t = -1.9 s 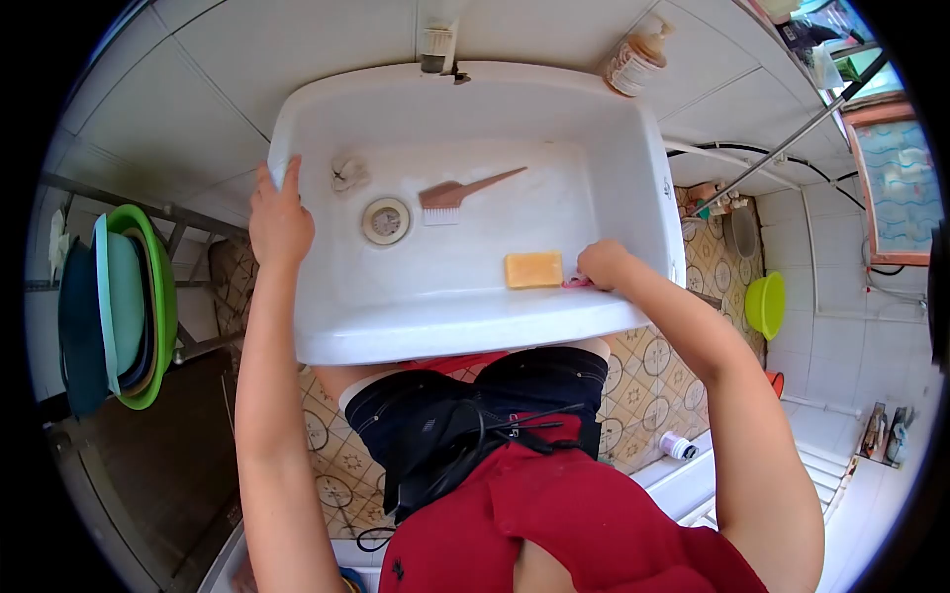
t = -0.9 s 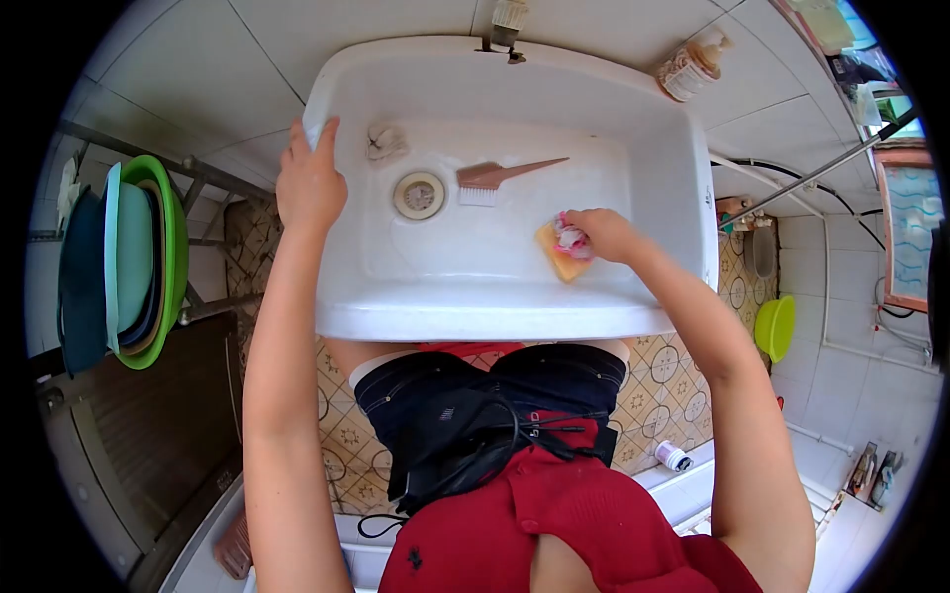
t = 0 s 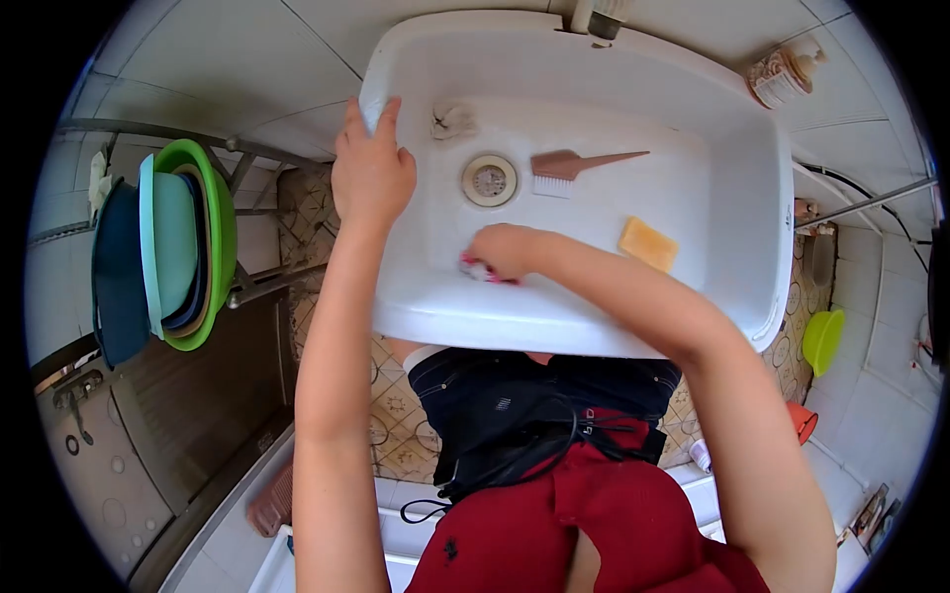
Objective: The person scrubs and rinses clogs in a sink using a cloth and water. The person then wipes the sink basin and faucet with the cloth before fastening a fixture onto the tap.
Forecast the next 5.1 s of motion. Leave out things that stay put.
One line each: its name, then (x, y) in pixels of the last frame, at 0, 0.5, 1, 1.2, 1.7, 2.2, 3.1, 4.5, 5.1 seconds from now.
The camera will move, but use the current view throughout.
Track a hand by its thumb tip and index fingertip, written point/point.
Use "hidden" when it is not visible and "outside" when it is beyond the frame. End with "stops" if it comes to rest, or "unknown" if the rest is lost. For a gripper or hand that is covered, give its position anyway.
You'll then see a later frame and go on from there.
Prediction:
pink and white cloth: (479, 268) (412, 276) (417, 270) (492, 279) (430, 322) (651, 298) (544, 241) (529, 191) (560, 192)
left hand: (394, 151)/(395, 101) (405, 137)/(393, 101) stops
right hand: (494, 271)/(477, 269) (427, 275)/(400, 267) (435, 274)/(410, 264) (510, 291)/(490, 281) (464, 341)/(435, 328) (674, 310)/(663, 305) (552, 268)/(532, 240) (541, 191)/(519, 177) outside

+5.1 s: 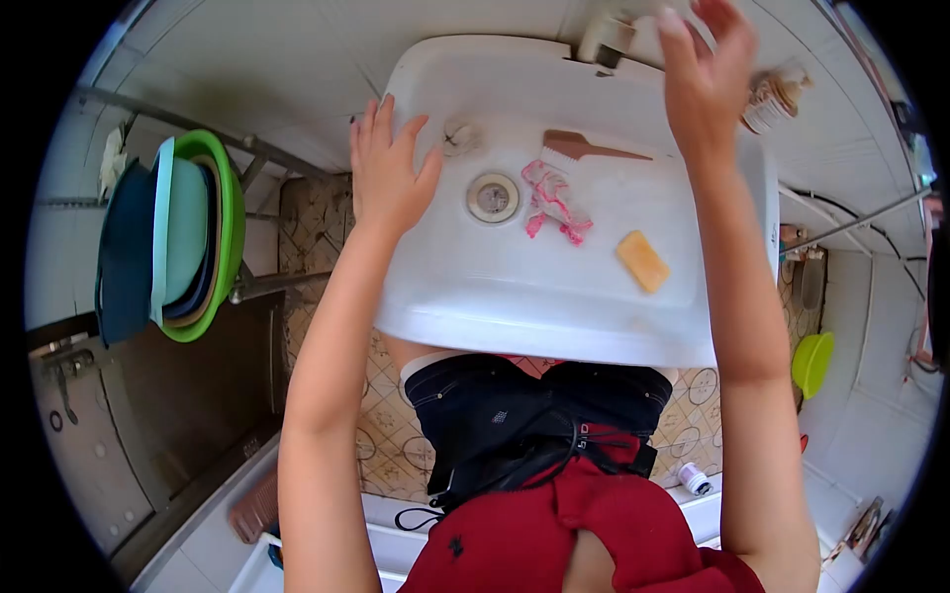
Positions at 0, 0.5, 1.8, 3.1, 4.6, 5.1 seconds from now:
pink and white cloth: (552, 202) (552, 202) (609, 171) (671, 73) (694, 66) (673, 73)
left hand: (429, 149)/(421, 116) (543, 148)/(559, 147) (568, 267)/(549, 237) (553, 114)/(541, 77) (700, 12)/outside (680, 25)/(678, 4)
right hand: (675, 4)/outside outside (623, 165)/(621, 146) (684, 69)/(679, 49) (682, 34)/(685, 26) (675, 50)/(664, 43)

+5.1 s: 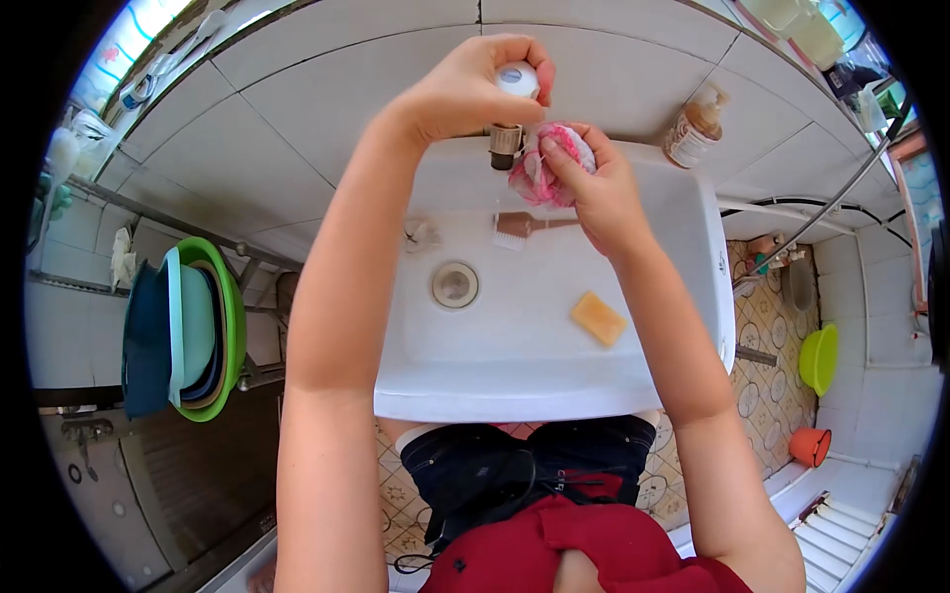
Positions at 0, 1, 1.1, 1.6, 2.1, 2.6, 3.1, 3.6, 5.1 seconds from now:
pink and white cloth: (548, 163) (532, 165) (534, 160) (533, 151) (503, 282) (488, 290) (512, 283) (514, 282) (511, 301)
brown tint brush with white bristles: (524, 225) (524, 225) (524, 225) (524, 225) (524, 225) (521, 242) (501, 169) (519, 147) (603, 262)
left hand: (542, 117)/(541, 94) (483, 149)/(489, 131) (488, 150)/(491, 133) (486, 149)/(489, 131) (504, 267)/(499, 258) (496, 288)/(483, 269) (511, 292)/(496, 269) (512, 294)/(499, 271) (433, 246)/(431, 234)
right hand: (547, 140)/(545, 131) (519, 157)/(525, 147) (518, 145)/(526, 135) (519, 137)/(527, 126) (544, 236)/(541, 221) (520, 250)/(527, 226) (525, 169)/(512, 160) (534, 166)/(525, 153) (592, 272)/(597, 239)

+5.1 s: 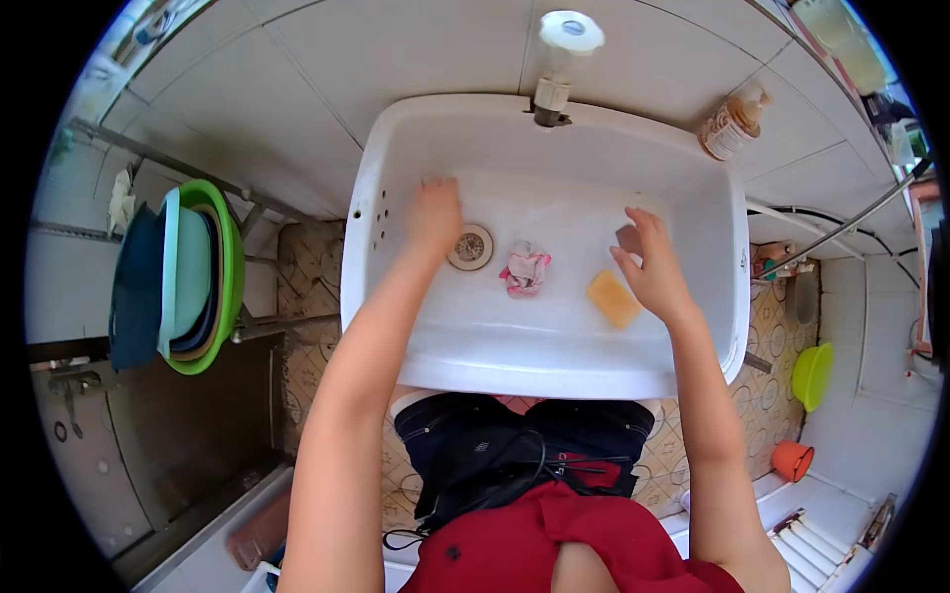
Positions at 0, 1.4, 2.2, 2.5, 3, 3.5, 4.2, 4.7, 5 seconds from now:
crumpled white wipe: (438, 179) (562, 182) (594, 120) (588, 99) (580, 136) (583, 113) (585, 103) (590, 122) (594, 111)
left hand: (453, 203)/(451, 191) (534, 261)/(522, 234) (549, 106)/(537, 75) (538, 104)/(533, 77) (535, 104)/(533, 78) (533, 110)/(532, 82) (532, 110)/(530, 105) (544, 103)/(535, 93) (541, 100)/(535, 90)
right hand: (620, 249)/(629, 216) (553, 176)/(536, 195) (568, 114)/(573, 111) (565, 86)/(574, 86) (550, 117)/(565, 113) (563, 99)/(574, 103) (551, 99)/(545, 101) (598, 94)/(572, 93) (579, 125)/(579, 108)

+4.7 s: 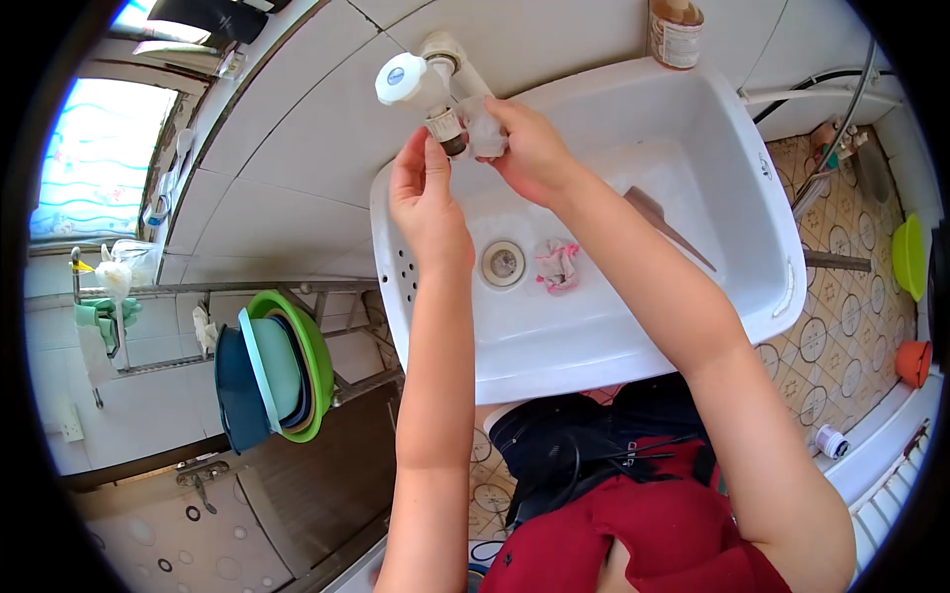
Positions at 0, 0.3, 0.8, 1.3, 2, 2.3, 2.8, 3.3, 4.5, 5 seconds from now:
crumpled white wipe: (482, 129) (458, 129) (487, 126) (475, 119) (471, 175) (494, 78) hidden hidden (544, 188) (513, 309)
left hand: (431, 142)/(431, 132) (433, 138)/(434, 127) (434, 139)/(437, 128) (436, 137)/(437, 126) (437, 137)/(440, 128) (445, 85)/(389, 72) (449, 74)/(408, 71) (454, 79)/(414, 74) (484, 170)/(460, 162) (502, 292)/(518, 280)
right hand: (481, 97)/(461, 111) (463, 145)/(457, 128) (459, 118)/(464, 114) (440, 115)/(458, 98) (473, 178)/(471, 167) (499, 79)/(497, 70) (451, 38)/(440, 33) (434, 58)/(420, 54) (545, 181)/(532, 165) unknown

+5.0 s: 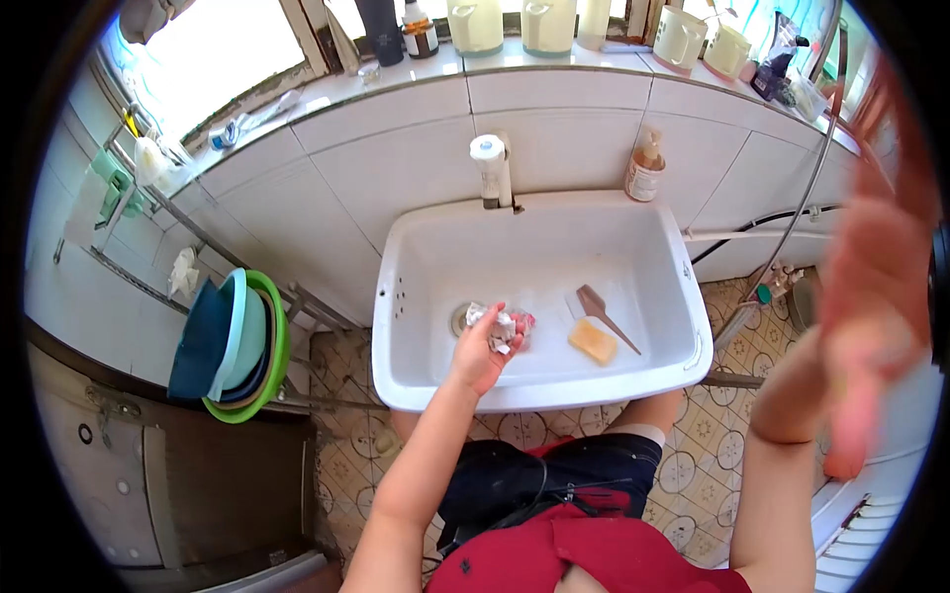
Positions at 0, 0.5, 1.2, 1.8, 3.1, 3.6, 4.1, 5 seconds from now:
crumpled white wipe: (494, 326) (514, 331) (514, 330) (459, 195) (480, 197) (478, 177) (474, 203) (473, 183)
left hand: (491, 309)/(502, 307) (510, 313)/(522, 320) (519, 316)/(518, 312) (454, 189)/(457, 187) (470, 178)/(478, 181) (494, 182)/(481, 188) (484, 177)/(489, 177) (486, 179)/(482, 179)
right hand: (743, 258)/(800, 142) (794, 275)/(831, 201) (795, 282)/(828, 220) (474, 146)/(472, 133) (469, 139)/(467, 149) stops

